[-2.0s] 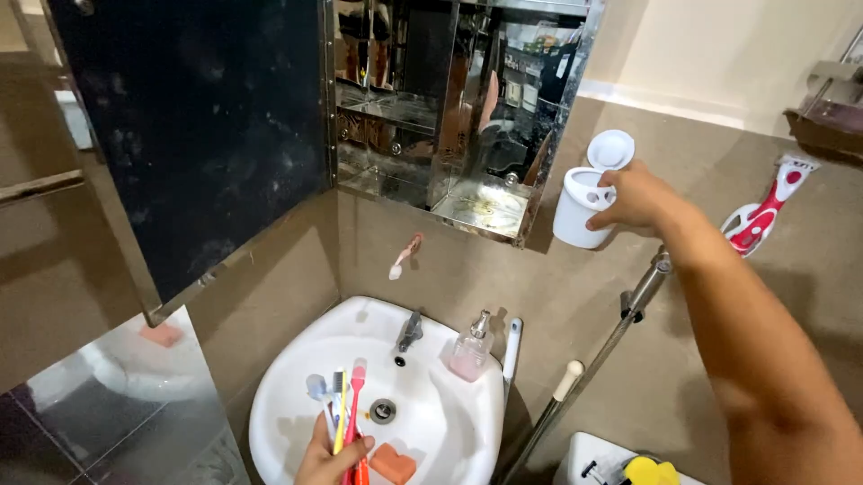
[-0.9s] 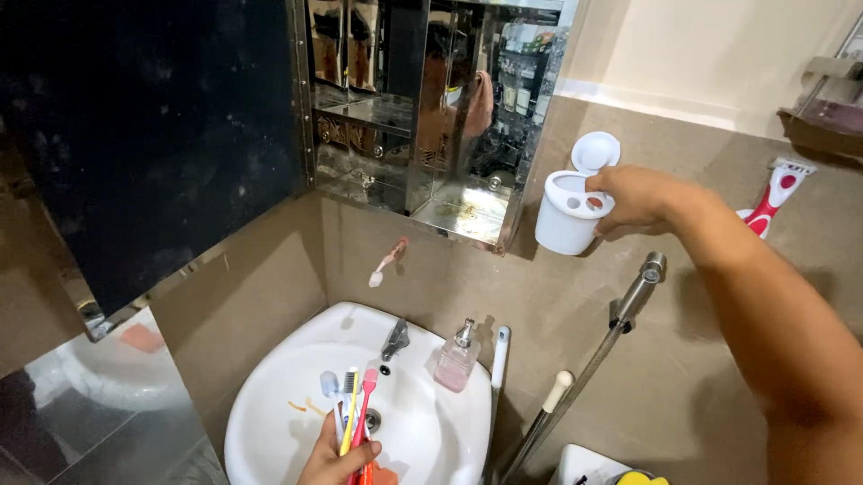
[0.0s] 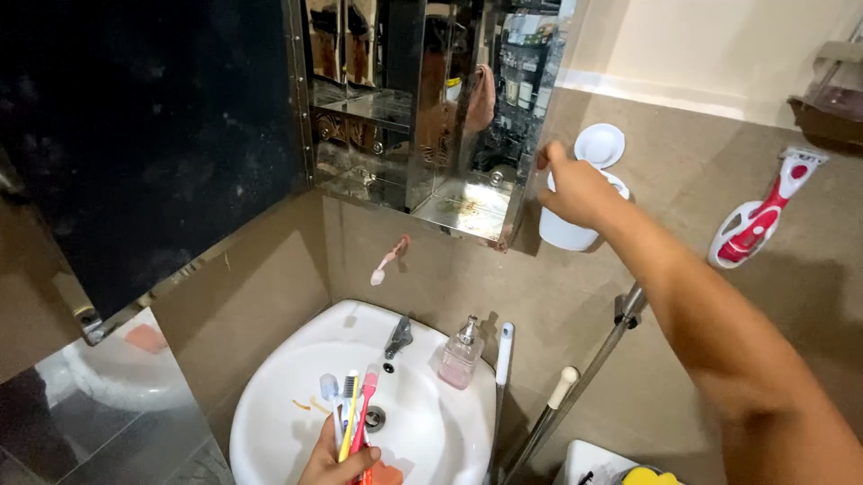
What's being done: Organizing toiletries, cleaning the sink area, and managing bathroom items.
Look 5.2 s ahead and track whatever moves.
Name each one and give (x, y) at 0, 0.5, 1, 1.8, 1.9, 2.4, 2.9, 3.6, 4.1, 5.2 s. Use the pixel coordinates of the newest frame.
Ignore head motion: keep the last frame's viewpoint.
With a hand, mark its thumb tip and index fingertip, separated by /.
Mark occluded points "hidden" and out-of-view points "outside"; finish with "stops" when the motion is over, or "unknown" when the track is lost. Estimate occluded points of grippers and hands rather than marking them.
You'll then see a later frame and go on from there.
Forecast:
bunch of toothbrushes and toothpaste: (352, 428) (341, 435) outside hidden hidden hidden hidden hidden hidden hidden
left hand: (369, 453)/(357, 407) (364, 459)/(350, 408) outside unknown
right hand: (542, 196)/(544, 163) (542, 195)/(544, 160) outside unknown

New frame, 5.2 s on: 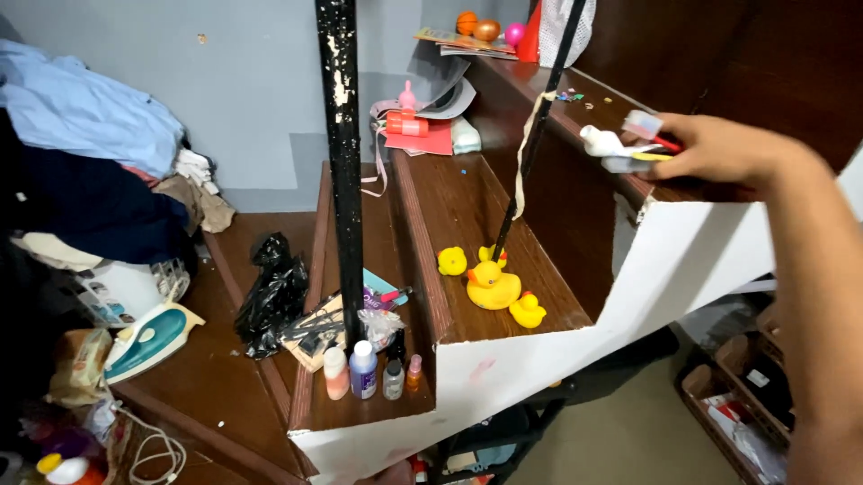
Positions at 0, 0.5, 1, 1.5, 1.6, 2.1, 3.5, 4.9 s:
bunch of toothbrushes and toothpaste: (645, 145) (654, 165) hidden hidden hidden hidden hidden hidden
right hand: (643, 173)/(631, 142) (645, 188)/(633, 140) (552, 188)/(535, 123) outside outside unknown

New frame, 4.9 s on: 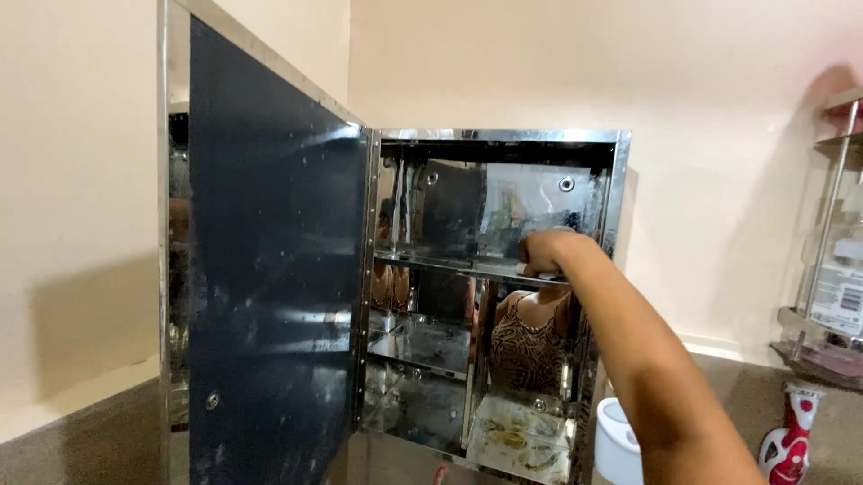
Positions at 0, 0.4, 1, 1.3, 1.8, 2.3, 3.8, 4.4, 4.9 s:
small white dropper bottle: hidden (532, 245) (519, 285) outside outside hidden hidden hidden hidden
small white dropper bottle: hidden hidden (521, 319) outside outside hidden hidden hidden hidden
right hand: (528, 278)/(534, 265) (538, 259)/(529, 253) (502, 309)/(480, 291) outside outside unknown

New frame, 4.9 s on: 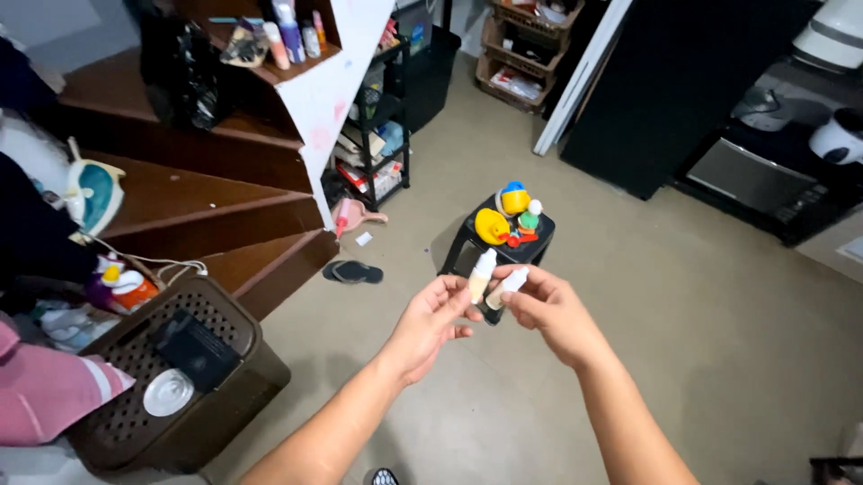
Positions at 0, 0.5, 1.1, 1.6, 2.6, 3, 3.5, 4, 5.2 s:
small white dropper bottle: (480, 276) (417, 274) (367, 277) (335, 284) (219, 247) (223, 179) (312, 74) (309, 41) (322, 7)
small white dropper bottle: (507, 287) (427, 280) (382, 281) (355, 285) (226, 254) (232, 182) (323, 74) (321, 42) (333, 5)
left hand: (463, 294)/(471, 292) (399, 291)/(400, 287) (340, 296)/(349, 297) (307, 304)/(319, 305) (208, 272)/(211, 264) (213, 200)/(215, 196) (307, 91)/(305, 89) (296, 51)/(305, 52) (307, 10)/(326, 16)
right hand: (506, 294)/(498, 276) (424, 287)/(412, 254) (388, 287)/(373, 238) (368, 292)/(350, 242) (213, 257)/(211, 229) (219, 180)/(211, 160) (316, 73)/(303, 59) (315, 39)/(305, 30) outside/(324, 3)

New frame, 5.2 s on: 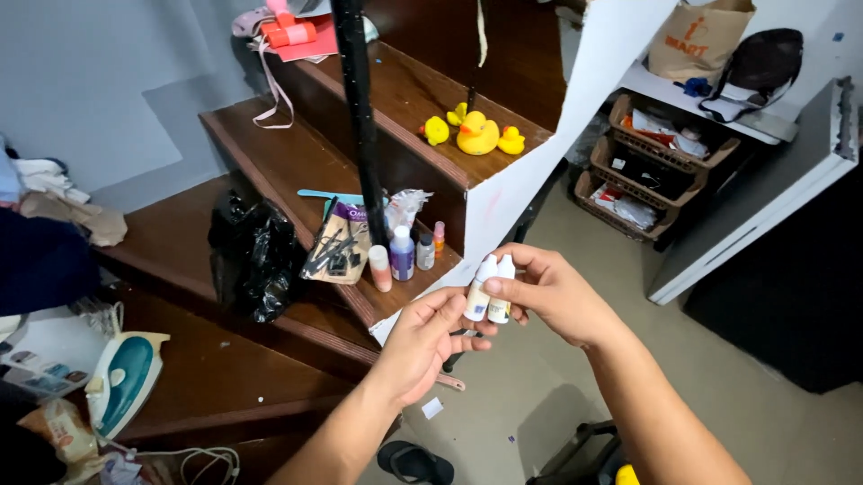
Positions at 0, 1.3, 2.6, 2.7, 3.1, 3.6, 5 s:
small white dropper bottle: (480, 288) (473, 145) hidden hidden hidden hidden hidden
small white dropper bottle: (502, 290) (483, 144) hidden hidden hidden hidden hidden
left hand: (457, 297)/(484, 300) (325, 377)/(333, 356) outside unknown
right hand: (489, 283)/(482, 276) (471, 149)/(482, 132) outside outside unknown

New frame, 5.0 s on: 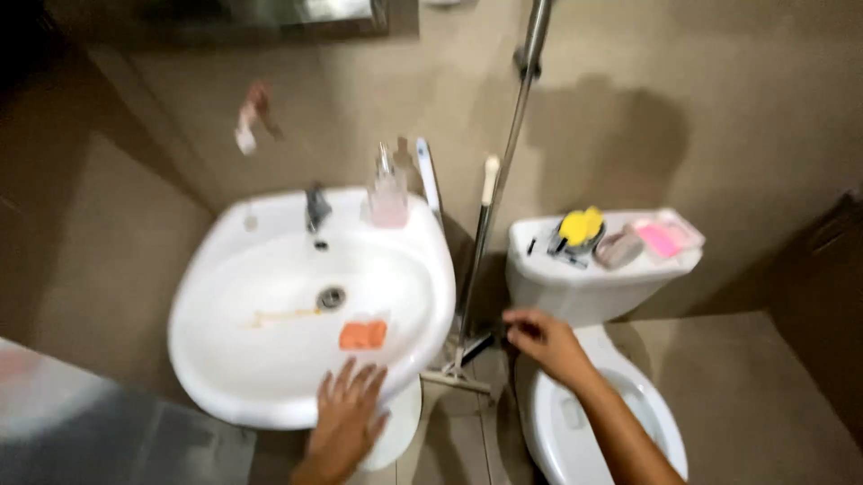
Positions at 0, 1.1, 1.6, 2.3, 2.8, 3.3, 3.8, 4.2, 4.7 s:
yellow sponge: hidden (388, 284) (430, 283) (514, 280) (338, 337) (256, 339) (249, 366) (266, 334) (299, 317)
chrome faucet handle: (316, 203) (316, 203) (316, 203) (316, 203) (316, 203) (316, 203) (316, 203) (350, 210) (354, 198)
right hand: (510, 334)/(507, 323) (391, 295)/(397, 270) (377, 274)/(385, 261) (522, 294)/(540, 265) (381, 364)/(363, 333) (374, 301)/(370, 292) (366, 295)/(358, 280) (332, 205)/(352, 204) (367, 293)/(365, 277)

